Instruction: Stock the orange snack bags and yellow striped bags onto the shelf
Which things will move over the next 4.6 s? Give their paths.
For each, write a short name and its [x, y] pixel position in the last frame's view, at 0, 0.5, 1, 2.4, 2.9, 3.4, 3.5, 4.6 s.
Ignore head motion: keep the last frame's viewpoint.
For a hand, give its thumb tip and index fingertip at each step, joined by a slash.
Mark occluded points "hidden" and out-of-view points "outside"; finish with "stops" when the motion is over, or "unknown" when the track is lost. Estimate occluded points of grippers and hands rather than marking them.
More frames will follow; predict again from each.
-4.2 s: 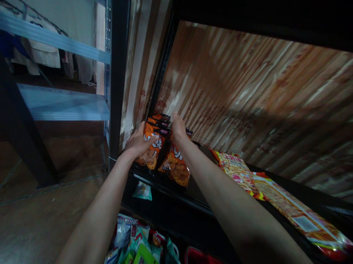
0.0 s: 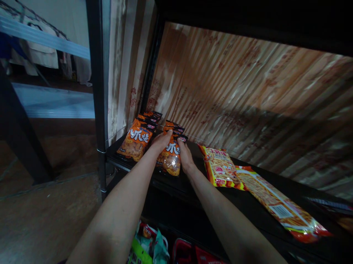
orange snack bag: [171, 155] [170, 154] [168, 154] [168, 154] [171, 162] [168, 154] [167, 152] [164, 149]
left hand: [171, 130]/[171, 136] [170, 130]/[169, 136] [169, 130]/[170, 136] [167, 127]/[161, 132] [177, 133]/[172, 126] [137, 149]/[131, 135] [137, 150]/[130, 136] [155, 169]/[157, 158]

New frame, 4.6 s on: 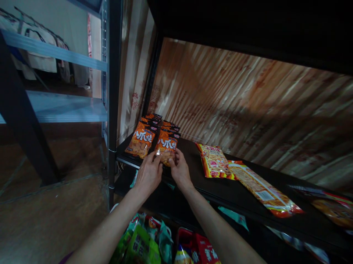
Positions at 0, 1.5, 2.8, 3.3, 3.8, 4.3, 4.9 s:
left hand: [160, 164]/[161, 155] [160, 165]/[160, 155] [140, 150]/[137, 135] [140, 151]/[137, 136] [139, 150]/[135, 136] [149, 155]/[155, 146] [150, 161]/[157, 151]
right hand: [171, 158]/[174, 148] [170, 156]/[171, 148] [147, 137]/[149, 133] [144, 140]/[148, 134] [141, 143]/[148, 136] [150, 152]/[149, 143] [151, 155]/[148, 148]

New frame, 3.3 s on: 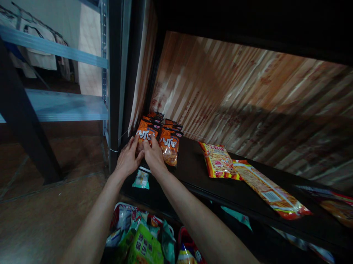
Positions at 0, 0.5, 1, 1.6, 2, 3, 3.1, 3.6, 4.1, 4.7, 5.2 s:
orange snack bag: hidden hidden hidden hidden hidden hidden hidden hidden hidden [205, 255] [195, 260]
left hand: [142, 151]/[139, 136] [141, 150]/[137, 135] [152, 155]/[158, 146] [153, 161]/[160, 151] [181, 193]/[190, 186] outside outside outside outside [185, 236]/[180, 236] [180, 240]/[175, 238]
right hand: [146, 140]/[150, 133] [143, 143]/[150, 135] [152, 152]/[152, 142] [154, 155]/[151, 148] [182, 191]/[178, 179] unknown

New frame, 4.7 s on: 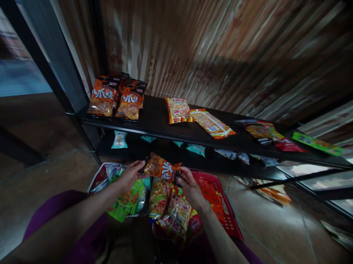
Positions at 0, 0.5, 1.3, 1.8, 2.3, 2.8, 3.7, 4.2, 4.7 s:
orange snack bag: [162, 169] [156, 173] [155, 166] [161, 172] [154, 176] [155, 207] [157, 192] [161, 179] [159, 172]
left hand: [147, 162]/[146, 164] [144, 164]/[143, 166] [140, 162]/[136, 162] [149, 175]/[148, 171] [145, 166]/[142, 169] [157, 181]/[155, 185] [158, 181]/[158, 179] [159, 184]/[159, 177] [158, 181]/[157, 174]
right hand: [179, 178]/[181, 169] [175, 181]/[176, 173] [182, 179]/[180, 178] [182, 176]/[182, 178] [173, 185]/[176, 182] [163, 183]/[160, 184] [173, 173]/[169, 175] [178, 170]/[173, 169] [164, 185]/[165, 168]

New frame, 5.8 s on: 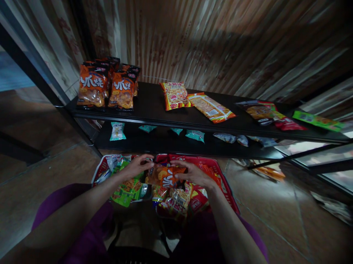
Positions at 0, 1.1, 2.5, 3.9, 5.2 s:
orange snack bag: [165, 176] [164, 171] [154, 165] [155, 160] [156, 164]
left hand: [154, 165]/[155, 159] [156, 176]/[153, 174] [143, 150]/[141, 148] [149, 156]/[151, 155] unknown
right hand: [176, 175]/[171, 163] [188, 153]/[182, 154] [167, 173]/[164, 169] [166, 175]/[167, 172] [159, 181]/[162, 182]

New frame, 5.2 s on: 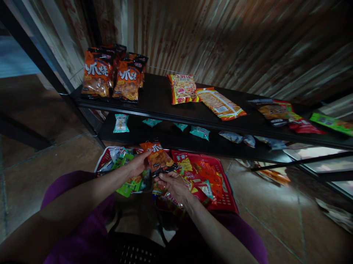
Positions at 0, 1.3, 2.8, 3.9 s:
right hand: [161, 175]/[163, 177] [168, 168]/[169, 165] [173, 165]/[173, 158] [164, 171]/[162, 166]

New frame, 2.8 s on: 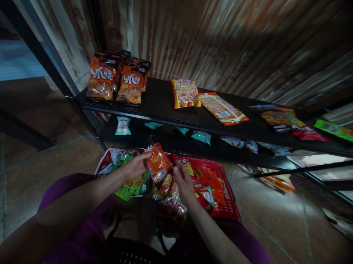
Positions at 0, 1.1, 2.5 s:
left hand: [152, 155]/[156, 154] [148, 150]/[147, 145] [146, 146]/[149, 149]
right hand: [173, 169]/[174, 162] [165, 175]/[163, 170] [167, 173]/[169, 174]

